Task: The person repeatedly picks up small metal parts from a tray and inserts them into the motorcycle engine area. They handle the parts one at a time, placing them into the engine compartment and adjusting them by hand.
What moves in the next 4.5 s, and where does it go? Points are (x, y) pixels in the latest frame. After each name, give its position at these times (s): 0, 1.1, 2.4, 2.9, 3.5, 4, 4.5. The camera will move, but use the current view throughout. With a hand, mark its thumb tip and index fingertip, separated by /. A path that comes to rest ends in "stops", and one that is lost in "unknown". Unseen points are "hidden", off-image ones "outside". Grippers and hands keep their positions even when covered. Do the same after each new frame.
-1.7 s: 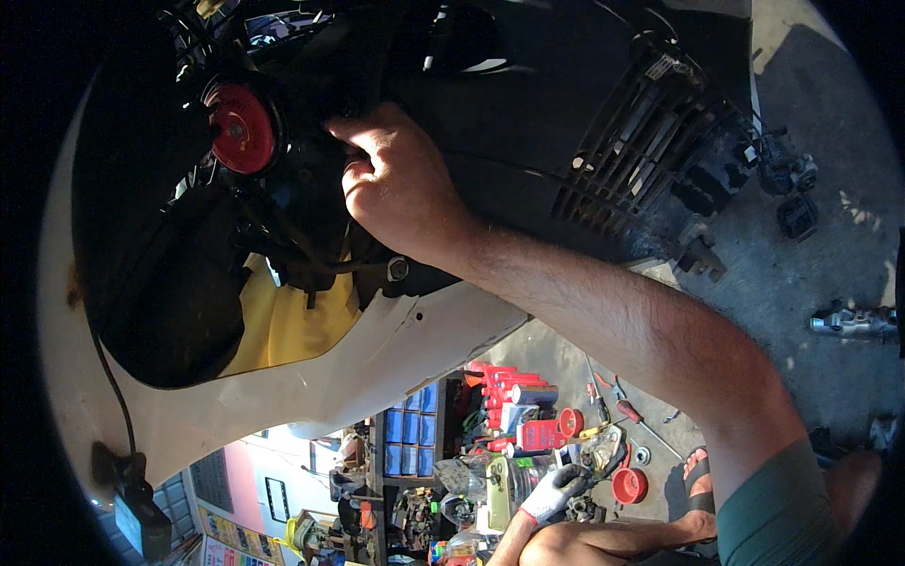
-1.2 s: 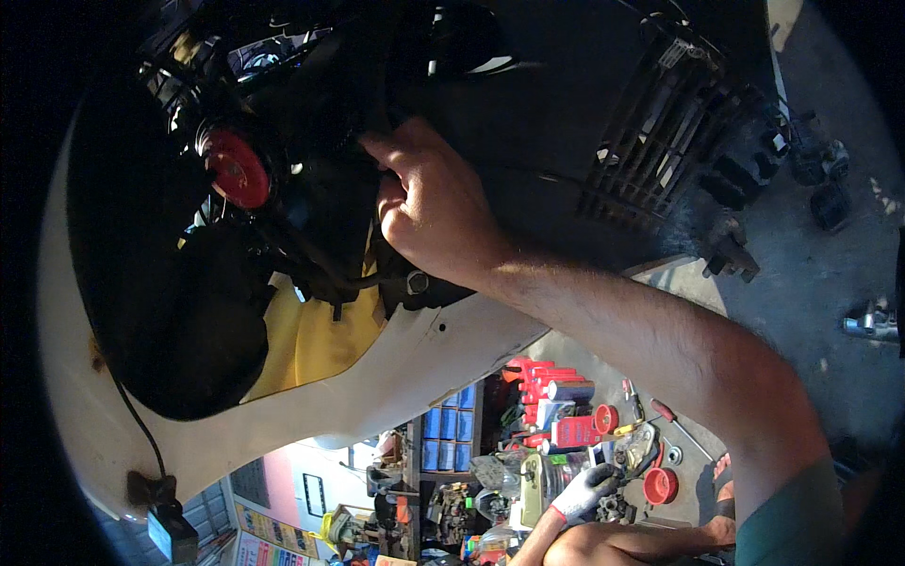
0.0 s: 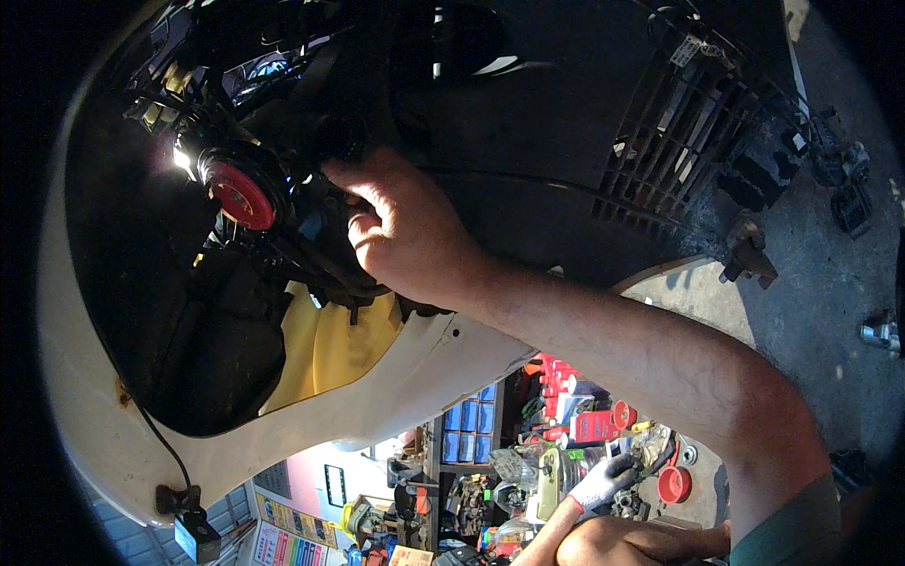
right hand: (359, 219)/(329, 163) (384, 231)/(346, 170) (407, 200)/(379, 144) (400, 214)/(371, 152) (378, 222)/(362, 174) (342, 204)/(338, 172) (340, 187)/(344, 158)

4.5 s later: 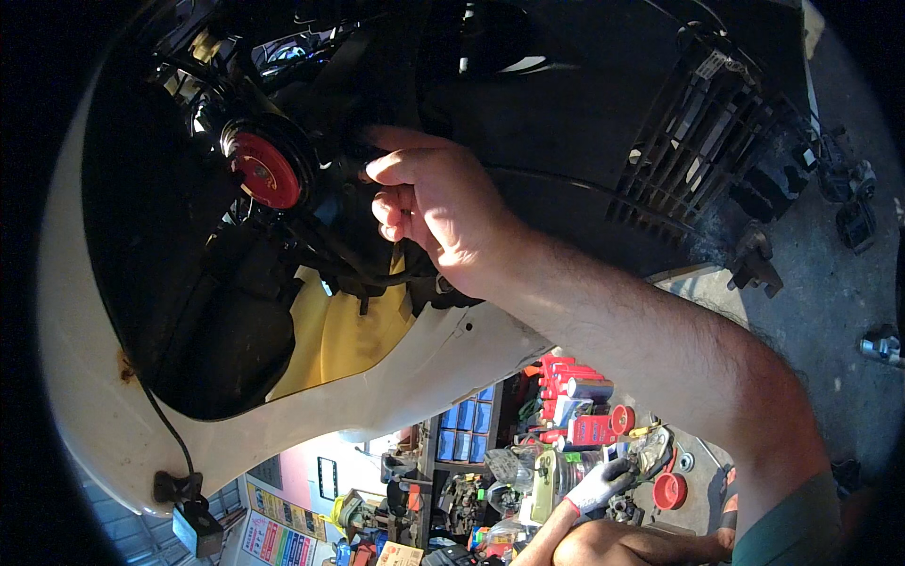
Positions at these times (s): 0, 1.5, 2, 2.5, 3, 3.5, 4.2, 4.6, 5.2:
left hand: (633, 474)/(635, 471) (634, 476)/(635, 472) (634, 476)/(634, 472) (624, 477)/(624, 468) (615, 481)/(620, 466) (689, 479)/(695, 471) (732, 461)/(731, 440) (736, 449)/(732, 438) (740, 446)/(734, 433)
right hand: (367, 171)/(368, 144) (375, 211)/(354, 150) (389, 192)/(368, 138) (466, 308)/(441, 253) (677, 397)/(664, 376) (787, 406)/(783, 390) (787, 425)/(784, 410) (778, 427)/(771, 412) (758, 443)/(754, 424)

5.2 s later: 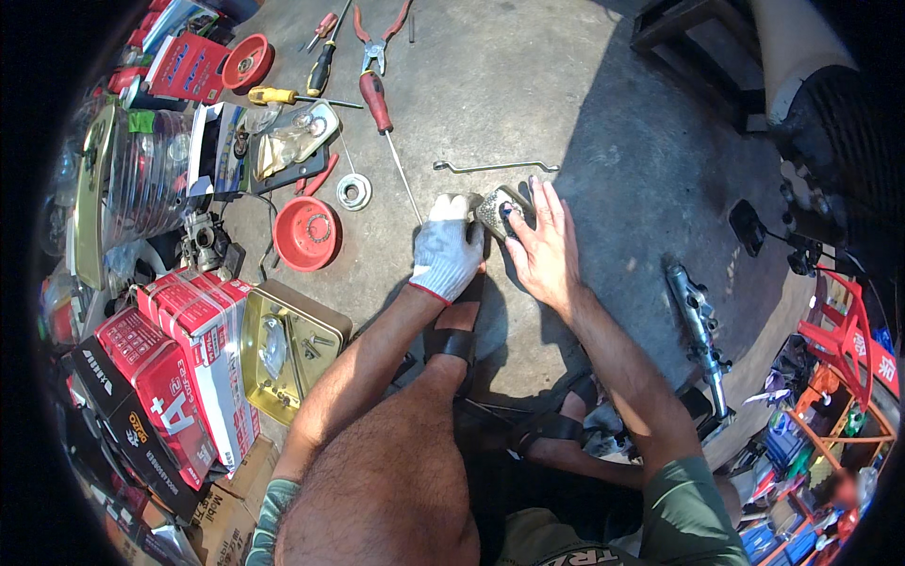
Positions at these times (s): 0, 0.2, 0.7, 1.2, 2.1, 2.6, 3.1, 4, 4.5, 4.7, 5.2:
small cluster of greased steel ball bearings: hidden hidden hidden (498, 204) (521, 218) (530, 215) (783, 241) hidden hidden hidden hidden
left hand: (475, 226)/(472, 200) (474, 228)/(470, 205) (472, 227)/(468, 204) (473, 226)/(469, 204) (487, 224)/(482, 209) (486, 222)/(484, 206) (477, 234)/(486, 206) (395, 280)/(383, 240) (345, 264)/(339, 218) (355, 265)/(342, 221) (345, 264)/(332, 218)
right hand: (510, 243)/(512, 211) (503, 239)/(507, 206) (495, 236)/(499, 199) (506, 230)/(505, 203) (540, 226)/(529, 217) (546, 224)/(534, 215) (780, 280)/(782, 243) unknown

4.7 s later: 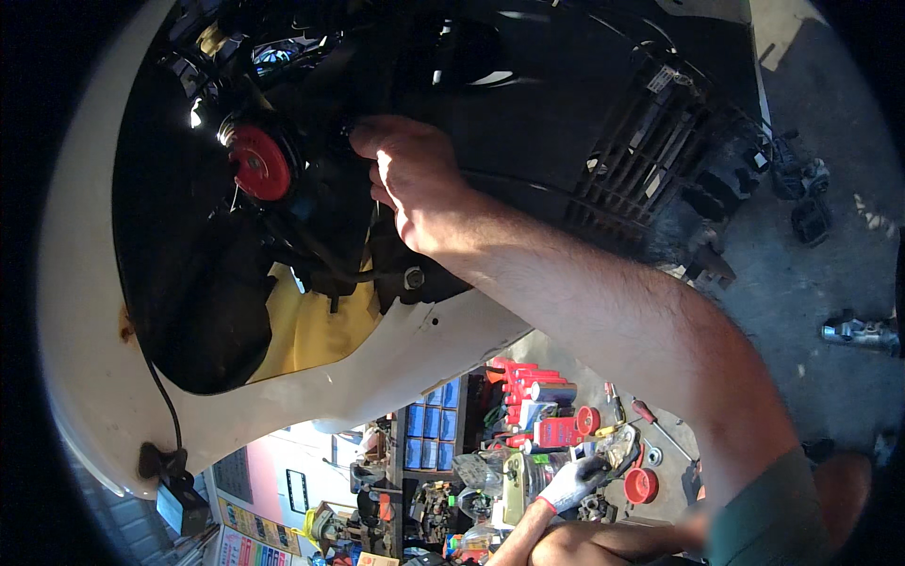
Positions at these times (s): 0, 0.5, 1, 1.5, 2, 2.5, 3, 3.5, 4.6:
right hand: (348, 138)/(347, 129) (336, 144)/(339, 138) (327, 135)/(336, 130) (332, 145)/(330, 139) (345, 160)/(332, 142) (344, 188)/(340, 142) (360, 201)/(341, 147) (362, 209)/(339, 161) (348, 190)/(338, 141)

